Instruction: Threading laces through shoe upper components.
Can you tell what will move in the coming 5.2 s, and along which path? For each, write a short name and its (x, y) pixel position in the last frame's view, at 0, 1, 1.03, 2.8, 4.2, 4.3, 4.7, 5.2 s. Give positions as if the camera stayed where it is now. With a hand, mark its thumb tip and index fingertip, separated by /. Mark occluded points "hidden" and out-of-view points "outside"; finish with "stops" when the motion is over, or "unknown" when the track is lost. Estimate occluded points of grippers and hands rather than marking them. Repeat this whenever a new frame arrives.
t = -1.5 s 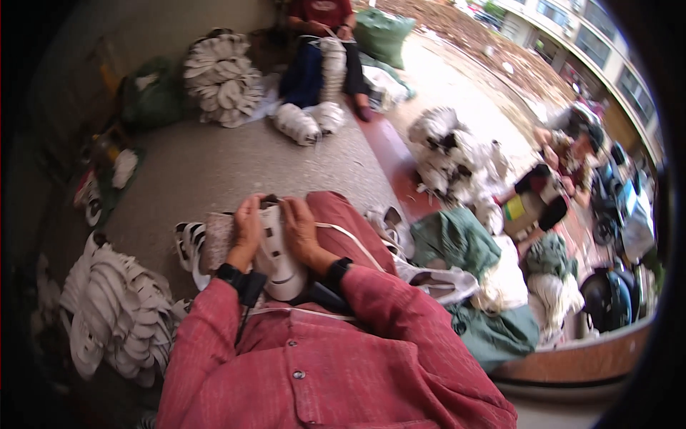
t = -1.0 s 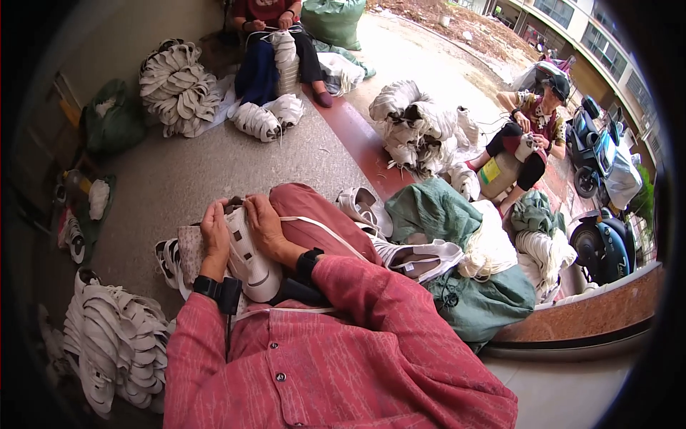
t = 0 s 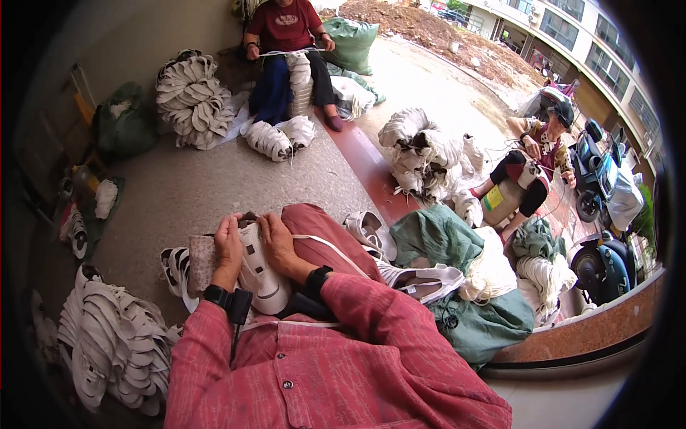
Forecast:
flat white shoelace: (337, 251) (337, 251) (337, 251) (309, 321) (305, 321) (305, 320) (306, 320) (287, 319)
left hand: (232, 217)/(241, 216) (237, 217)/(244, 216) (238, 217)/(244, 216) (259, 244)/(259, 241) (261, 272)/(265, 265) (260, 272)/(265, 266) (257, 269)/(260, 265) (220, 270)/(219, 268)
right hand: (262, 219)/(262, 220) (266, 217)/(266, 220) (266, 217)/(266, 220) (276, 230)/(276, 227) (281, 269)/(281, 261) (283, 269)/(283, 261) (278, 265)/(277, 261) (290, 267)/(287, 260)

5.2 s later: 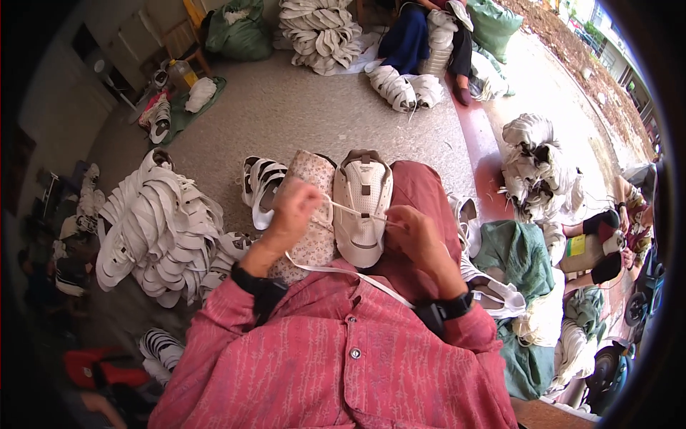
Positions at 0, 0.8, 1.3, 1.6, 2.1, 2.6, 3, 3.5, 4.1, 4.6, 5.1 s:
flat white shoelace: (359, 276) (365, 218) (369, 213) (368, 215) (366, 217) (368, 216) (376, 217) (376, 218) (378, 216) (370, 214) (362, 219)
left hand: (313, 200)/(312, 197) (267, 196)/(273, 181) (168, 221)/(168, 214) (149, 224)/(151, 219) (115, 232)/(116, 229) (352, 201)/(354, 200) (378, 200)/(372, 200) (380, 205)/(374, 204) (380, 211)/(380, 207) (368, 187)/(369, 184) (348, 221)/(348, 222)
right hand: (390, 225)/(389, 217) (549, 246)/(544, 244) (586, 286)/(585, 278) (577, 303)/(575, 295) (557, 288)/(557, 280) (418, 207)/(416, 204) (389, 222)/(392, 225) (384, 218)/(391, 214) (386, 218)/(391, 206) (388, 219)/(394, 207) (375, 219)/(374, 206)

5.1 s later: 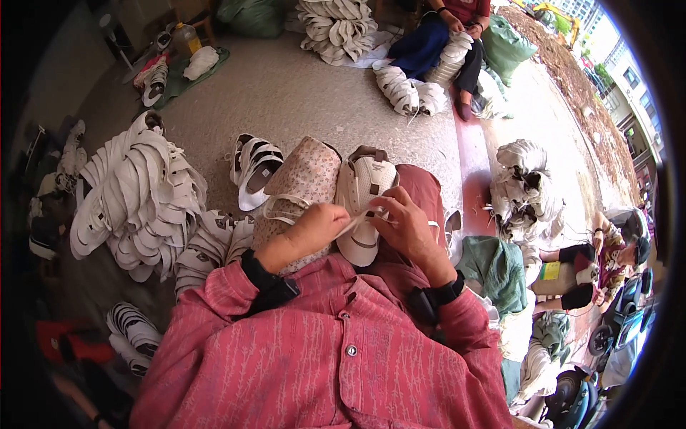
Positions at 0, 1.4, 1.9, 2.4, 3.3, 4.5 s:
flat white shoelace: (362, 216) (363, 213) (368, 213) (371, 214) (370, 214) (378, 218)
left hand: (348, 215)/(346, 217) (350, 212)/(360, 190) (349, 213)/(351, 196) (355, 210)/(353, 199) (375, 161)/(382, 159) (365, 167)/(366, 181)
right hand: (377, 217)/(377, 205) (373, 204)/(369, 199) (363, 205)/(360, 204) (412, 162)/(409, 160) (380, 158)/(383, 150) (373, 170)/(368, 166)

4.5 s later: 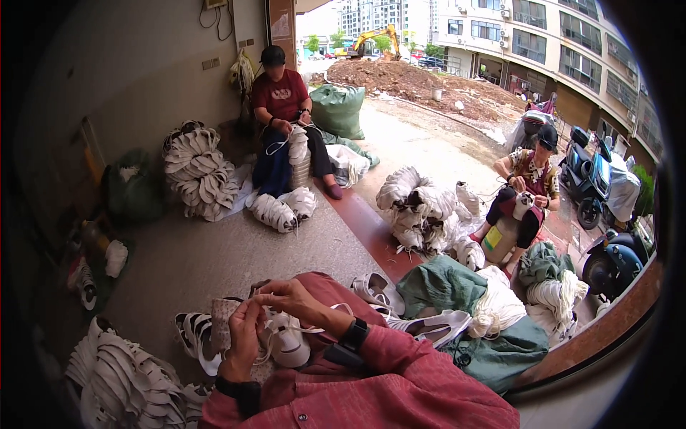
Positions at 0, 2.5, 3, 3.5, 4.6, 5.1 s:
flat white shoelace: (287, 327) hidden hidden (293, 306) (292, 324) (300, 325)
left hand: (254, 300)/(263, 309) (262, 329)/(270, 329) (273, 321)/(275, 320) (216, 285)/(226, 282) (287, 314)/(286, 311) (290, 316)/(291, 313)

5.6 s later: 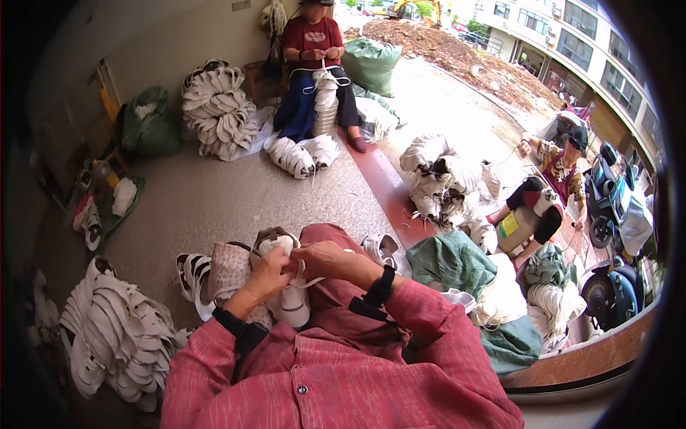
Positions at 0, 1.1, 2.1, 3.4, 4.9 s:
flat white shoelace: (300, 284) (284, 271) (288, 269) (276, 271) (279, 274)
left hand: (294, 273)/(293, 268) (153, 170)/(149, 167) (264, 271)/(250, 274) (240, 205)/(242, 201) (215, 267)/(227, 268)
right hand: (306, 276)/(300, 261) (302, 267)/(303, 258) (312, 264)/(304, 266) (309, 268)/(305, 270) (320, 239)/(317, 242)

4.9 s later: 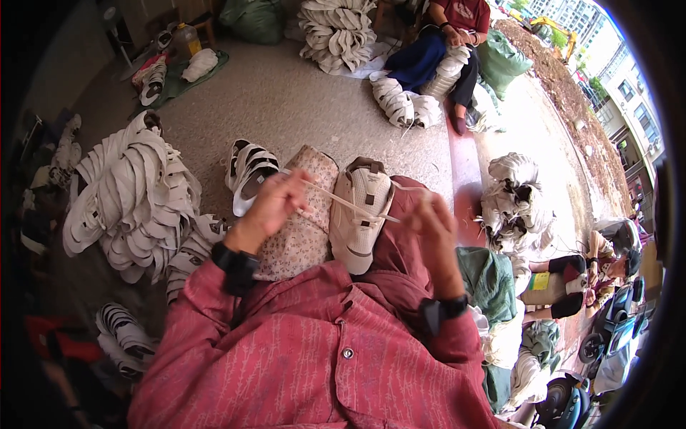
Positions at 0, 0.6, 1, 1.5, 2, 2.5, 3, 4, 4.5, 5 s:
flat white shoelace: (364, 213) (364, 216) (354, 216) (342, 212) (351, 220) (353, 218) (352, 209) (376, 218) (376, 229) (374, 218)
left hand: (295, 173)/(306, 180) (131, 185)/(138, 173) (98, 168)/(106, 158) (283, 168)/(289, 168) (343, 213)/(339, 212) (348, 214)/(345, 213) (345, 214)/(355, 200) (348, 214)/(351, 201) (363, 226)/(356, 216) (346, 221)/(342, 215)
right hand: (426, 202)/(420, 204) (483, 292)/(485, 294) (399, 219)/(397, 214) (368, 216)/(368, 213) (360, 226)/(364, 218) (356, 220)/(358, 214) (354, 220)/(356, 208) (384, 190)/(385, 187) (378, 175)/(372, 179) (537, 164)/(536, 172)

